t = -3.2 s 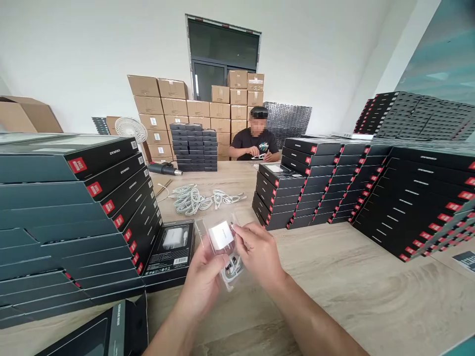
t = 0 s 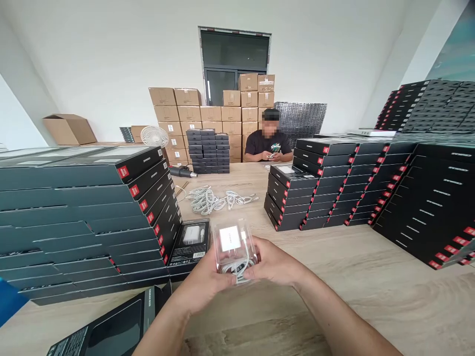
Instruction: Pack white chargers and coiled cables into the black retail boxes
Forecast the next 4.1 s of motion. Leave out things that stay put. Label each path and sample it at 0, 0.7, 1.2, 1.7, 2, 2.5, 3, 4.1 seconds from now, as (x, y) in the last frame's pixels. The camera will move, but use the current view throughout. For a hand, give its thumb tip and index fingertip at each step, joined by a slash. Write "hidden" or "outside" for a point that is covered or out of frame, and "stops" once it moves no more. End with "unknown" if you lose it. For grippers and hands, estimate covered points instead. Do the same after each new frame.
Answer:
clear plastic tray with white charger and cable: (233, 250) (245, 253) (245, 242) (227, 247) (237, 234) (231, 240) (237, 238) hidden
black retail box with window: (111, 327) (132, 340) (162, 330) (163, 313) (178, 302) (182, 302) (207, 283) (255, 248)
left hand: (238, 280)/(237, 240) (149, 349)/(158, 296) (165, 351)/(180, 282) (193, 296)/(182, 246) (197, 305)/(184, 249) (210, 293)/(190, 243) (221, 296)/(200, 239) (253, 251)/(224, 218)
right hand: (241, 280)/(236, 252) (255, 233)/(251, 225) (261, 226)/(257, 218) (244, 245)/(247, 221) (259, 233)/(260, 215) (252, 237)/(255, 215) (262, 233)/(257, 210) (273, 220)/(268, 222)

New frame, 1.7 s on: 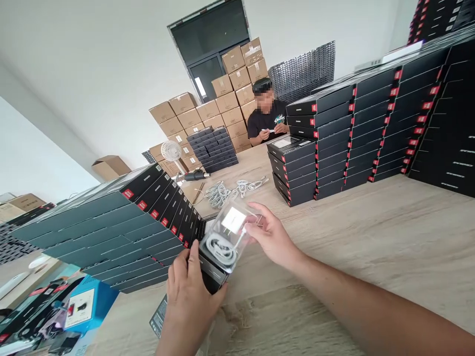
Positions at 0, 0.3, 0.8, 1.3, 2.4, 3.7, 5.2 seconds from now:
clear plastic tray with white charger and cable: (229, 233) (233, 220) (231, 227) (232, 224) hidden hidden hidden
black retail box with window: (189, 290) (200, 281) (202, 281) (217, 264) (254, 228) (254, 235) (205, 228)
left hand: (215, 275)/(194, 240) (219, 281)/(197, 242) (228, 271)/(201, 236) (234, 272)/(207, 231) (253, 231)/(222, 209) (237, 227)/(245, 221) (269, 267)/(273, 259)
right hand: (241, 228)/(246, 207) (249, 216)/(255, 198) (247, 221)/(251, 199) (251, 216)/(248, 195) (266, 200)/(264, 202) (266, 221)/(262, 217) (223, 230)/(217, 200)

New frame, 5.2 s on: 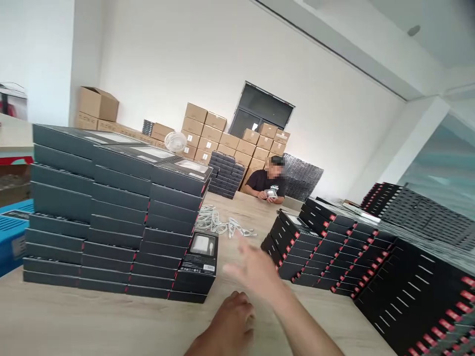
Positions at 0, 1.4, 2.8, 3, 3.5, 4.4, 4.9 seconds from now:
black retail box with window: hidden (258, 331) (166, 327) (178, 307) stops
clear plastic tray with white charger: hidden hidden (259, 337) (253, 341) (248, 322) (264, 337) (264, 337)
coiled white cable: hidden hidden hidden hidden (243, 228) (257, 286) (268, 302)
left hand: (251, 336)/(260, 328) (263, 350)/(264, 294) (214, 352)/(233, 298) (260, 350)/(274, 316) (255, 329)/(256, 302) (264, 282)/(253, 290) (268, 292)/(255, 327)
right hand: (235, 264)/(241, 230) (296, 348)/(280, 334) (269, 302)/(274, 315) (256, 278)/(258, 282) (245, 229)/(245, 228) (269, 278)/(268, 287) (278, 281)/(272, 287)

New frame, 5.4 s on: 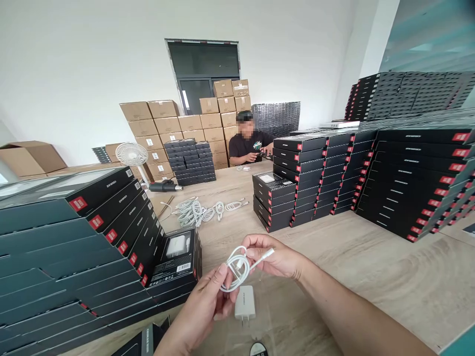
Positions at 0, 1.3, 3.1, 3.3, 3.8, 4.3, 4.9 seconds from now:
clear plastic tray with white charger: (249, 315) (249, 315) (249, 315) (249, 315) (249, 315) (258, 294) (232, 245)
coiled white cable: (237, 270) (225, 263) (234, 265) (244, 269) (266, 254) (272, 238) (251, 247)
left hand: (231, 263)/(230, 288) (232, 265)/(233, 272) (240, 260)/(243, 267) (251, 261)/(253, 258) (242, 264)/(237, 286) (236, 312)/(234, 320) (238, 252)/(232, 248)
right hand: (247, 253)/(245, 255) (228, 261)/(227, 261) (242, 250)/(240, 240) (237, 243)/(227, 253) (271, 212)/(265, 240) (266, 215)/(268, 220) (258, 229)/(248, 225)

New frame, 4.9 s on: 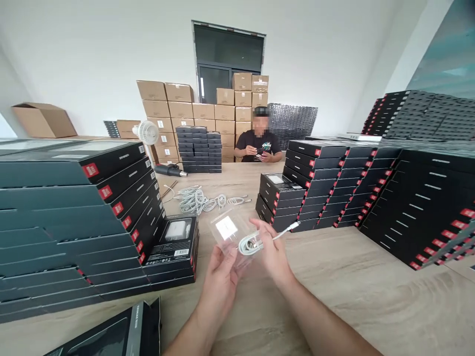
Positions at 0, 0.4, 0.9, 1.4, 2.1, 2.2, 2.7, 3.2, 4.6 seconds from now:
clear plastic tray with white charger: (233, 238) (220, 239) (225, 237) (218, 235) (220, 249) (221, 249) (215, 251) (223, 258) (217, 254)
coiled white cable: (251, 244) (237, 252) (240, 255) (231, 251) (236, 263) (237, 264) (229, 266) (234, 278) (230, 271)
left hand: (238, 247)/(232, 242) (226, 248)/(222, 241) (235, 248)/(225, 238) (228, 243)/(219, 236) (221, 242)/(218, 224) (223, 242)/(219, 225) (220, 244)/(217, 229) (230, 252)/(226, 232) (219, 251)/(215, 227)
right hand: (261, 227)/(251, 221) (242, 257)/(242, 222) (244, 246)/(243, 231) (247, 237)/(242, 230) (248, 236)/(241, 230) (248, 235)/(245, 229) (242, 239)/(245, 239) (244, 241)/(235, 232) (242, 245)/(237, 234)

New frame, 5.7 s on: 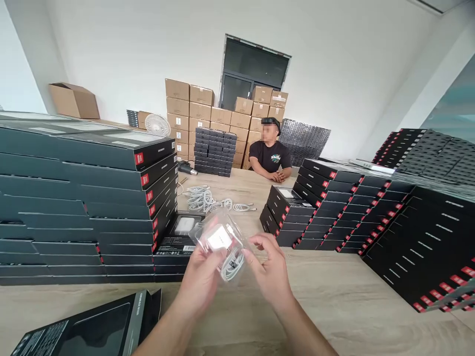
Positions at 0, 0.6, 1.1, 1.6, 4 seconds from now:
clear plastic tray with white charger: (221, 243) (217, 241) (227, 246) (226, 251) (241, 247)
left hand: (228, 243)/(215, 219) (227, 244)/(218, 220) (238, 248)/(236, 233) (238, 253)/(236, 234) unknown
right hand: (246, 248)/(247, 243) (245, 247)/(236, 250) (249, 245)/(246, 248) (244, 248)/(246, 243) (262, 242)/(259, 232)

